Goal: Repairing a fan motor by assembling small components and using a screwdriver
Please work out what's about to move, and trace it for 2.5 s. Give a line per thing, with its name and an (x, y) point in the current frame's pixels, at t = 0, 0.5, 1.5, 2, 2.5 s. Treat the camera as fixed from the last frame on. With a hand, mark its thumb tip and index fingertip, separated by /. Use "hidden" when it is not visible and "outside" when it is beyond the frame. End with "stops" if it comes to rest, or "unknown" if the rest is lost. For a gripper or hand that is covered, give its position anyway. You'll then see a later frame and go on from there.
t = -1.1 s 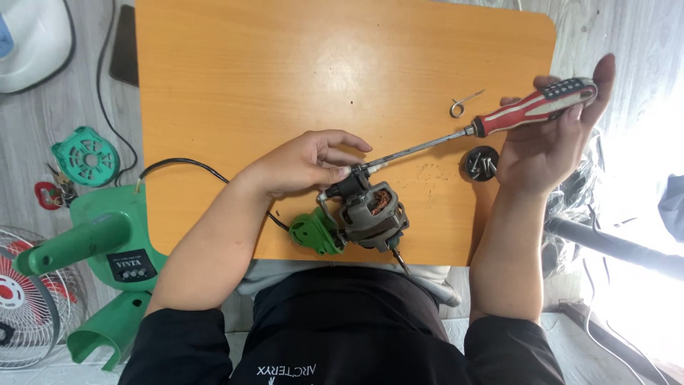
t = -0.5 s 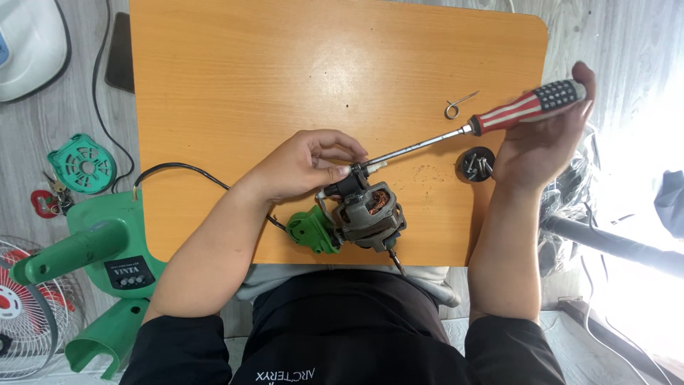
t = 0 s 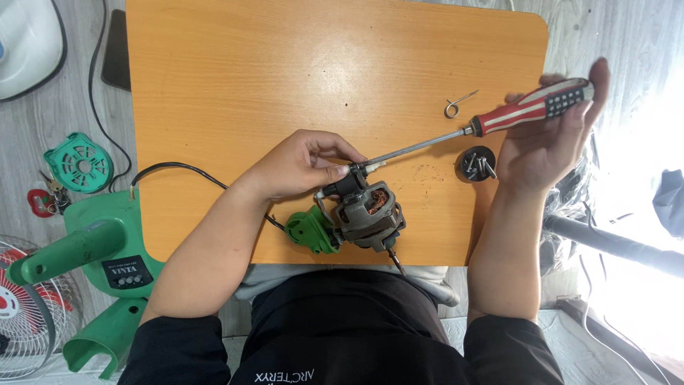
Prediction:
left hand: (348, 172)/(361, 164) (346, 172)/(362, 159) (344, 173)/(356, 160) (346, 174)/(346, 163) (348, 180)/(351, 173)
right hand: (580, 105)/(603, 66) (597, 107)/(583, 78) (568, 109)/(608, 69) (569, 101)/(592, 67) (574, 107)/(588, 78)

